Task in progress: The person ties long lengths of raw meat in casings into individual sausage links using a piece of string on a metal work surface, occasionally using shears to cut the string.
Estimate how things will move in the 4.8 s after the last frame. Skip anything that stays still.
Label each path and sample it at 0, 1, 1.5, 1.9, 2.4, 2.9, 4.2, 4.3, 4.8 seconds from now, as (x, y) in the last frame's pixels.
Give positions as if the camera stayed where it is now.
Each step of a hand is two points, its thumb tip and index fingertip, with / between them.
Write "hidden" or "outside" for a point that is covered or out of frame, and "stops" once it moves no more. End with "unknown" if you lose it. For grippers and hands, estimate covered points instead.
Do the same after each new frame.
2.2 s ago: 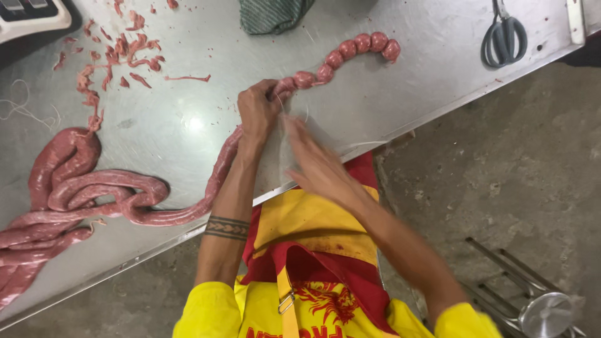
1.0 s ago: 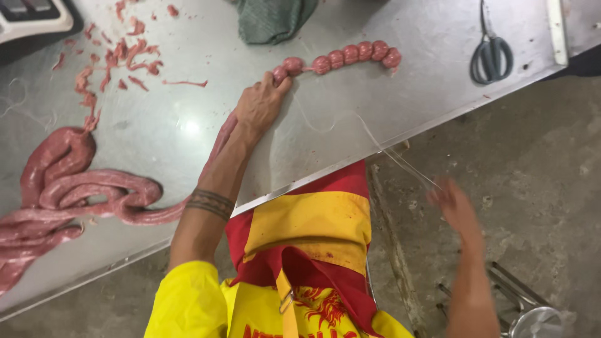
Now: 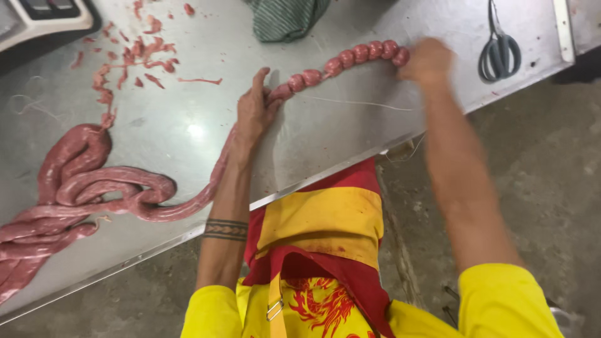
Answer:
long raw sausage in casing: (193, 207) (169, 210) (189, 205) (169, 205) (175, 213) (223, 189) (187, 160) (189, 169) (161, 176)
chain of round sausage links: (346, 59) (335, 62) (329, 76) (332, 74) (320, 83) (330, 81) (341, 46) (342, 45) (346, 36)
thin white string: (366, 103) (404, 181) (306, 166) (405, 206) (366, 180) (333, 172) (363, 183) (364, 184) (363, 175)
left hand: (281, 100)/(267, 66) (261, 118)/(263, 85) (259, 105)/(252, 95) (271, 118)/(279, 112) (262, 136)/(269, 128) (181, 175)/(151, 178) (164, 233)/(137, 222) (156, 238)/(132, 230) (7, 254)/outside
right hand: (395, 71)/(414, 58) (503, 138)/(509, 124) (339, 217)/(330, 187) (464, 280)/(457, 271) (453, 235)/(460, 219) (315, 107)/(312, 67) (340, 47)/(340, 48) (341, 45)/(341, 47) (345, 39)/(343, 37)

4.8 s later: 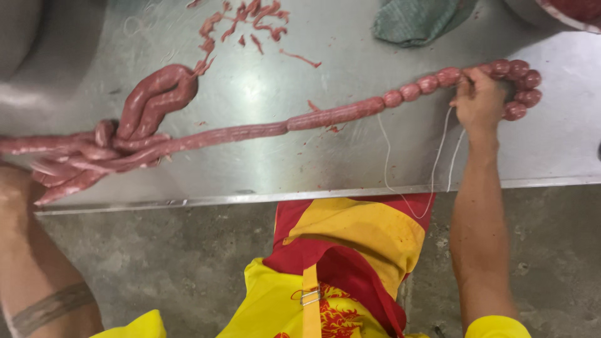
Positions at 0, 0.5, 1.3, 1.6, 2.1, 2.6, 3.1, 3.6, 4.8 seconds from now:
long raw sausage in casing: (235, 133) (305, 121) (232, 138) (244, 140) (255, 144) (244, 129) (243, 128) (235, 138) (231, 159)
chain of round sausage links: (465, 74) (475, 73) (463, 76) (467, 80) (462, 87) (460, 78) (462, 80) (456, 85) (437, 92)
thin white string: (415, 215) (418, 218) (414, 223) (415, 225) (418, 229) (415, 209) (416, 210) (418, 210) (388, 174)
right hand: (464, 76)/(461, 73) (467, 79)/(467, 78) (456, 82)/(457, 83) (458, 82)/(459, 84) (456, 90)/(461, 90) (456, 83)/(458, 88) (459, 86)/(460, 91) (457, 88)/(457, 90) (307, 139)/(313, 110)

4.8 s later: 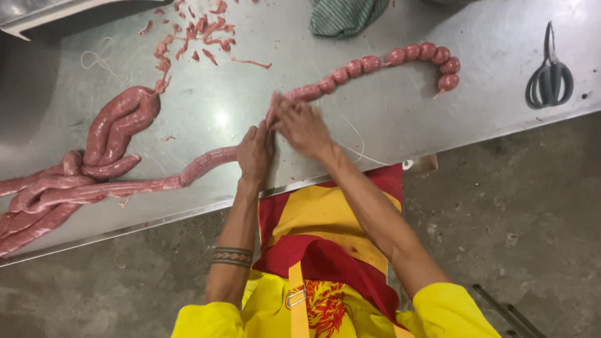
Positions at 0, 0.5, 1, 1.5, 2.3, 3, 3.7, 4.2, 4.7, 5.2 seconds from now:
long raw sausage in casing: (207, 162) (220, 150) (220, 142) (221, 153) (213, 148) (220, 146) (222, 144) (194, 126) (194, 112) (186, 125)
chain of round sausage links: (385, 61) (395, 67) (402, 65) (394, 68) (378, 64) (381, 71) (381, 87) (368, 82) (376, 68) (371, 78)
thin white string: (359, 146) (379, 155) (380, 205) (399, 114) (398, 212) (390, 202) (382, 192) (382, 163) (419, 125) (347, 160)
left hand: (270, 131)/(266, 125) (323, 103)/(336, 92) (322, 95)/(336, 89) (310, 103)/(309, 70) (303, 103)/(315, 97) (287, 100)/(285, 86) (299, 121)/(299, 103) (285, 79)/(280, 82) (290, 101)/(286, 105) (284, 112)/(284, 114)
right hand: (277, 129)/(277, 99) (432, 132)/(450, 114) (456, 316)/(447, 309) (445, 102)/(463, 91) (471, 295)/(480, 276) (290, 142)/(293, 113) (477, 201)/(482, 184) (451, 195)/(452, 187) (508, 126)/(530, 112) (395, 203)/(387, 186)

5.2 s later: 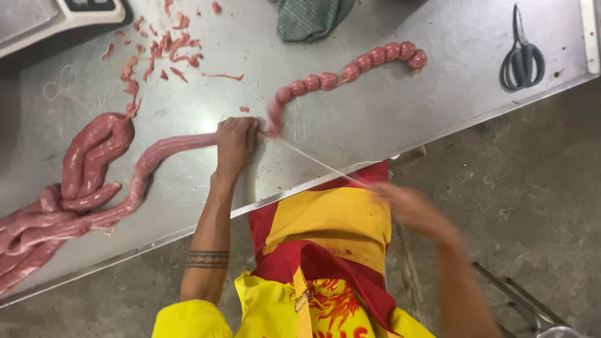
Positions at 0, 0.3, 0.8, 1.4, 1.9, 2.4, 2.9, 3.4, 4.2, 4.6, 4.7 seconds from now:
long raw sausage in casing: (152, 158) (195, 226) (206, 246) (201, 224) (174, 228) (205, 204) (197, 190) (178, 211) (223, 188) (187, 203) (168, 209)
chain of round sausage links: (333, 80) (347, 127) (351, 136) (292, 113) (291, 107) (346, 69) (338, 61) (332, 74) (339, 69) (330, 73) (330, 73)
thin white string: (324, 165) (372, 214) (411, 192) (469, 213) (381, 186) (377, 167) (392, 135) (348, 149) (353, 157) (352, 162) (339, 160)
dark-handled shears: (521, 56) (521, 56) (521, 56) (521, 56) (521, 56) (521, 56) (521, 56) (521, 56) (521, 56) (493, 63) (419, 120)
left hand: (252, 127)/(253, 129) (300, 172)/(294, 160) (325, 209)/(324, 209) (221, 168)/(221, 167) (262, 178)/(266, 182) (262, 88)/(261, 93) (261, 114)/(243, 90) (273, 118)/(263, 102) (280, 128)/(263, 113) (263, 135)/(252, 128) (257, 138)/(253, 133)
right hand: (375, 204)/(365, 187) (408, 226)/(404, 215) (476, 177)/(480, 174) (504, 244)/(498, 234) (358, 118)/(375, 88) (438, 169)/(447, 152) (518, 148)/(527, 139) (308, 203)/(305, 167) (510, 102)/(518, 95) (466, 89)/(483, 91) (430, 117)/(418, 121)

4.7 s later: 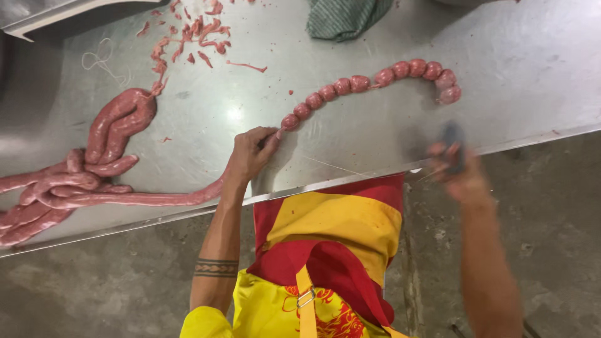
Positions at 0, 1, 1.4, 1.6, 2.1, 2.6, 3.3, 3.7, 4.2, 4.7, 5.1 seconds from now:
long raw sausage in casing: (178, 199) (183, 211) (183, 211) (183, 211) (176, 226) (173, 210) (264, 112) (240, 169) (251, 77) (324, 63) (312, 67)
chain of round sausage links: (362, 84) (394, 76) hidden hidden hidden hidden hidden hidden hidden hidden hidden
thin white string: (357, 173) (336, 166) (336, 166) (336, 166) (390, 186) hidden hidden hidden (380, 178) (382, 172) (384, 181)
dark-handled shears: (451, 148) (543, 85) hidden hidden hidden hidden hidden (592, 81) stops
left hand: (278, 137)/(275, 131) (354, 89)/(348, 74) unknown
right hand: (462, 145)/(448, 146) (523, 106)/(549, 100) (480, 113)/(486, 113) (495, 111)/(502, 110) (492, 208)/(501, 205) (416, 153)/(425, 123) (443, 129)/(474, 104) (422, 95)/(434, 84) (394, 206)/(386, 193) (384, 188)/(377, 182) (390, 209)/(380, 202)

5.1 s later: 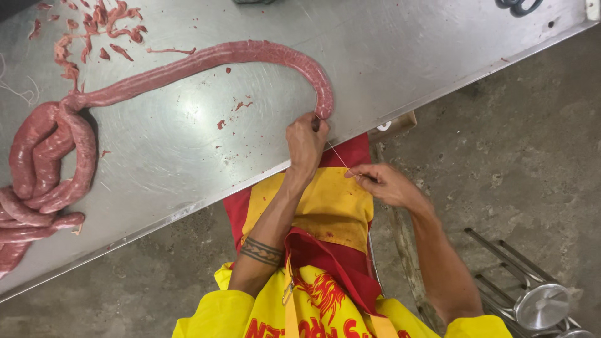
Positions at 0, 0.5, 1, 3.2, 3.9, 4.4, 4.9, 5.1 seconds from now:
long raw sausage in casing: (183, 68) (170, 80) (154, 78) (147, 109) (176, 143) (184, 133) (185, 143) (150, 128)
thin white string: (339, 157) (354, 146) (323, 158) hidden hidden hidden hidden hidden
left hand: (322, 121)/(320, 122) (312, 132)/(309, 136) (310, 155)/(306, 138) unknown
right hand: (358, 180)/(348, 175) (402, 167)/(394, 170) (348, 170)/(342, 172) outside (413, 49)/(429, 35) (427, 53)/(429, 48) (411, 61)/(408, 60) (403, 45)/(403, 55)

